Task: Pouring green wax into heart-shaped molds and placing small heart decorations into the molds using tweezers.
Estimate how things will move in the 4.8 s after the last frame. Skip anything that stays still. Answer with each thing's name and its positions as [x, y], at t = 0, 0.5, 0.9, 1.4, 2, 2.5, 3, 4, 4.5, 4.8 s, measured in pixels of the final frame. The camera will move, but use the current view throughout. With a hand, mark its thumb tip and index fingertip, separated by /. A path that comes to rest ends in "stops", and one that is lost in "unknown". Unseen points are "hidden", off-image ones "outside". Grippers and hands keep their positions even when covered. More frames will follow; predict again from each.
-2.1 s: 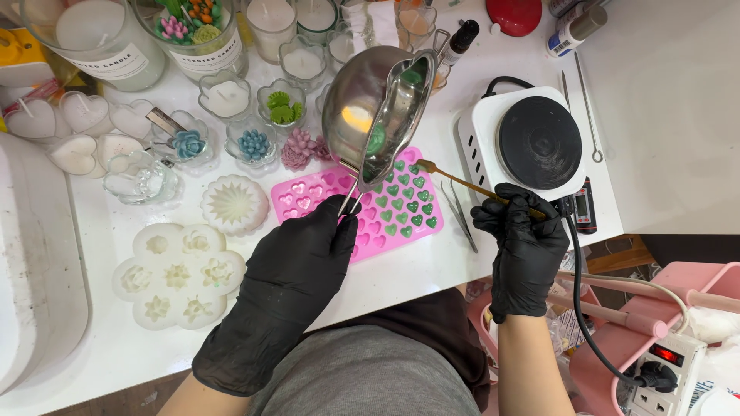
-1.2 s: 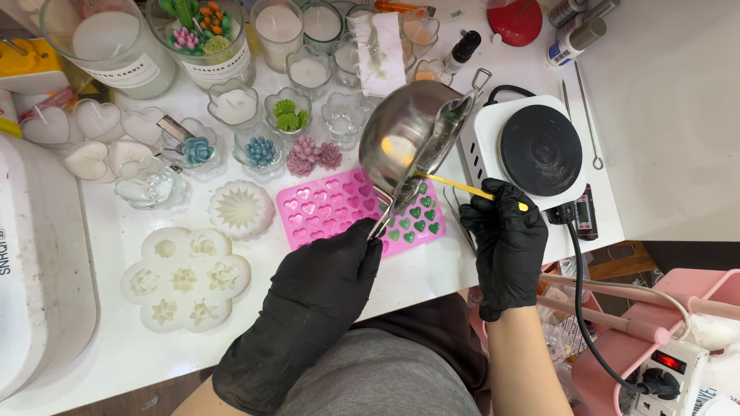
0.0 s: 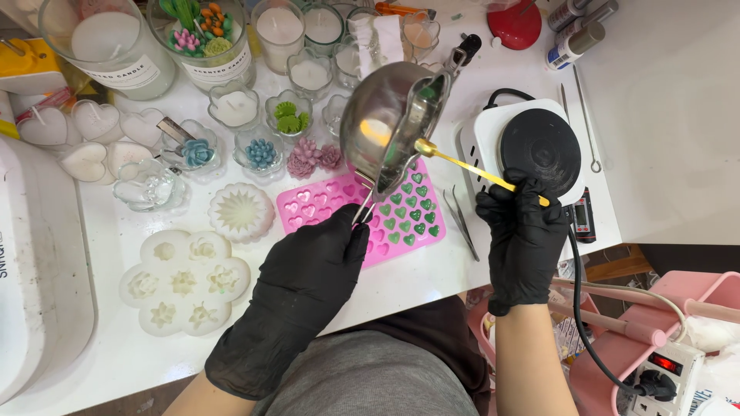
stainless steel melting pot: [393, 126] [414, 136] [389, 121] [379, 114] [387, 120] [420, 132] [394, 114] [386, 111] [407, 130] [408, 134]
long gold spoon: [481, 173] [463, 185] [473, 180] [475, 184] [479, 175] [472, 181] [477, 180] [474, 184] [471, 172] [454, 185]
left hand: [364, 233]/[359, 220] [378, 243]/[372, 227] [361, 229]/[356, 214] [354, 224]/[349, 211] [359, 227]/[355, 213] [382, 243]/[375, 231] [364, 227]/[360, 210] [356, 224]/[351, 209] [369, 239]/[363, 230] [370, 242]/[365, 231]
right hand: [531, 186]/[515, 178] [503, 191]/[488, 182] [523, 189]/[507, 180] [516, 195]/[509, 184] [529, 188]/[514, 179] [511, 186]/[496, 179] [529, 190]/[513, 181] [512, 196]/[505, 184] [512, 181]/[500, 170] [497, 187]/[475, 181]

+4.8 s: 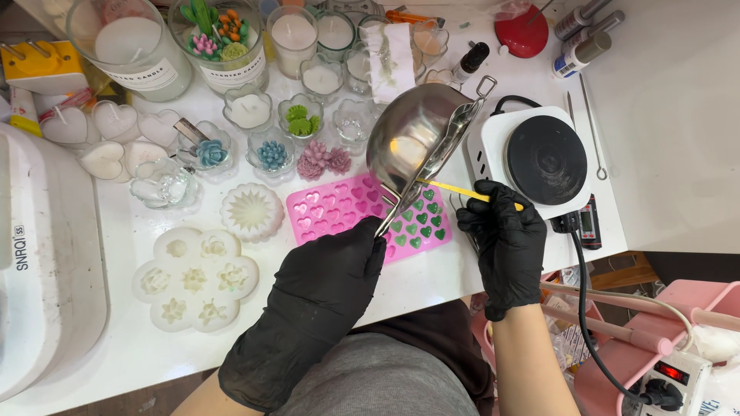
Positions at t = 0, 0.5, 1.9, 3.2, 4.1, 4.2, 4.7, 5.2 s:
stainless steel melting pot: [420, 141] [388, 107] [425, 142] [458, 142] [630, 155] [638, 154] [680, 151] [680, 151]
long gold spoon: [462, 191] [491, 184] [475, 187] [559, 196] outside outside stops
left hand: [381, 246]/[375, 235] [361, 225]/[358, 210] [380, 249]/[379, 227] [414, 249]/[422, 241] [541, 217]/[532, 236] [539, 205]/[532, 229] [442, 191]/[448, 197] [344, 162]/[360, 147]
right hand: [506, 194]/[484, 187] [539, 194]/[522, 185] [512, 190]/[494, 183] [616, 218]/[594, 209] [733, 221]/[702, 206] [710, 215]/[686, 201] [686, 203]/[685, 187] outside

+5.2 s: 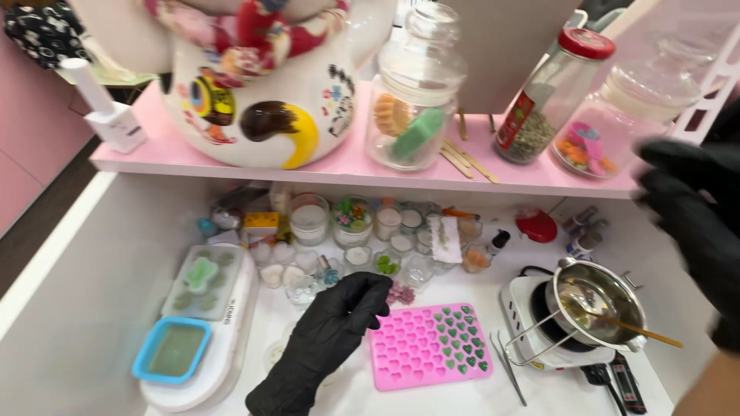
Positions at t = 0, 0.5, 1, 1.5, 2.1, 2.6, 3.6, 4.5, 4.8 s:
long gold spoon: [634, 329] [634, 329] [634, 329] [634, 329] [634, 329] [634, 329] [634, 329] [634, 329] [663, 332]
clear glass jar: [410, 118] [410, 118] [412, 120] [473, 294] outside outside outside stops
glass jar lid with knob: [427, 44] [421, 40] [422, 52] [535, 280] outside [517, 407] stops
green wax block: [419, 135] [419, 135] [412, 131] [478, 322] outside outside hidden [525, 332] [606, 290]
left hand: [379, 295]/[389, 286] [357, 293]/[366, 283] [429, 184]/[371, 119] [499, 343]/[450, 242] outside/[438, 393] outside/[433, 394] outside/[449, 395] [521, 311]/[504, 314] [614, 287]/[586, 275]
right hand: [627, 167]/[628, 128] outside [395, 52]/[416, 26] [509, 303]/[502, 266] outside/[524, 405] [568, 399]/[588, 370] [598, 357]/[609, 351] [670, 354]/[696, 347] [678, 344]/[678, 336]

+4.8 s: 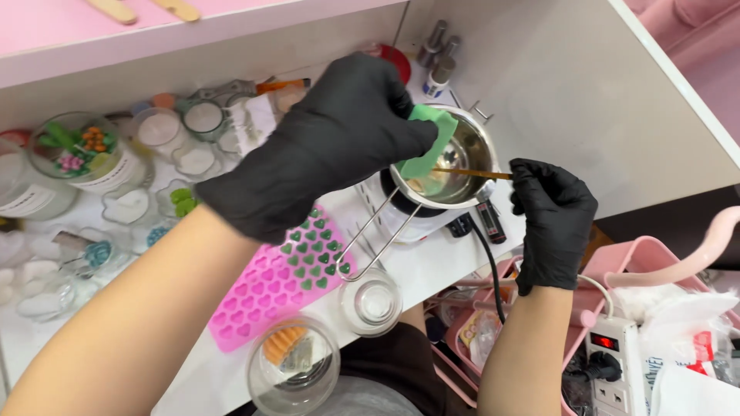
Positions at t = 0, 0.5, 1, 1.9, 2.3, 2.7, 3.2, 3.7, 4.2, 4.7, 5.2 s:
long gold spoon: [476, 173] [587, 165] [469, 170] [448, 169] stops
clear glass jar: [294, 365] [294, 365] [294, 365] [294, 365] [279, 382] [274, 390] [266, 394] [199, 398] outside hidden hidden
glass jar lid with knob: [371, 302] [371, 302] [371, 302] [371, 302] [373, 296] [304, 383] [272, 396] [202, 335] outside hidden hidden
green wax block: [427, 141] [424, 154] [422, 166] stops
left hand: [428, 135]/[404, 130] [438, 167]/[441, 151] [319, 216]/[313, 199] [281, 415]/[253, 348] [333, 406]/[257, 321] [337, 393]/[259, 315] [333, 379]/[254, 323] [243, 267]/[93, 197] [45, 15]/outside [23, 43]/outside [277, 338]/[275, 312]
right hand: [524, 170]/[524, 161] [652, 204]/[662, 188] [528, 186]/[532, 175] [466, 231]/[473, 207] [373, 311]/[387, 261] [331, 385]/[314, 317] [289, 397]/[254, 344] [359, 370]/[348, 288] [403, 306]/[389, 300] [388, 269]/[386, 246] [408, 277]/[405, 262]

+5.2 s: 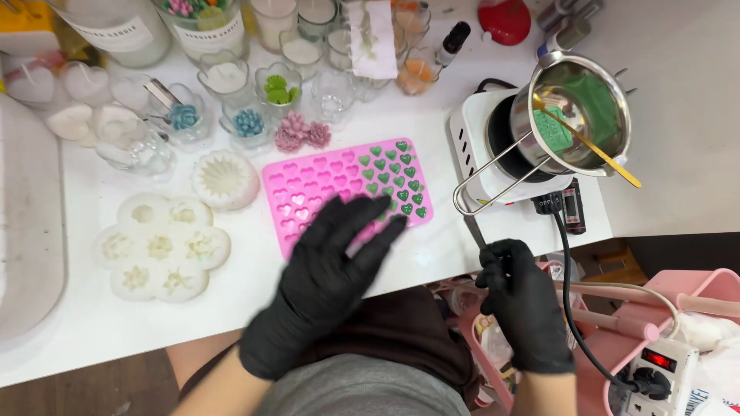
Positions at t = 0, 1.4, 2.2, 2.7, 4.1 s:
pink silicone heart mold: [347, 196] [347, 196] [347, 196] [398, 237] [393, 263]
curved metal tweezers: [475, 231] [508, 234] [504, 230] [508, 231] [501, 237]
left hand: [378, 248]/[405, 218] [337, 263]/[340, 260] [344, 263]/[349, 262] [379, 290]/[389, 242] [393, 245]/[399, 216]
right hand: [488, 271]/[489, 255] [501, 233]/[516, 226] [499, 232]/[507, 225] [508, 234]/[520, 227] [503, 233]/[511, 226]

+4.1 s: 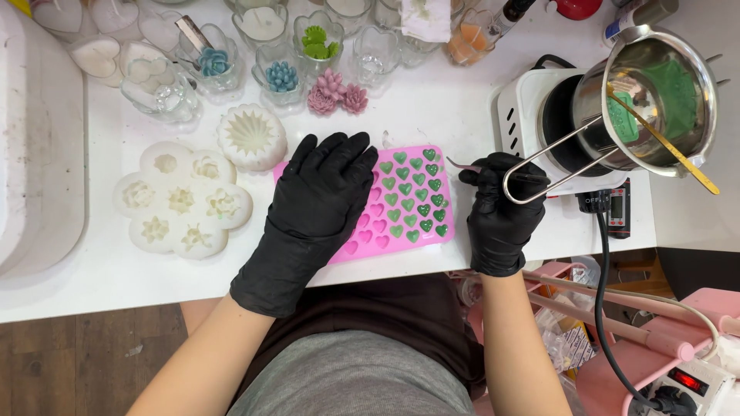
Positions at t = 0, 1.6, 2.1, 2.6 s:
left hand: [366, 187]/[372, 152] [356, 176]/[359, 153] stops

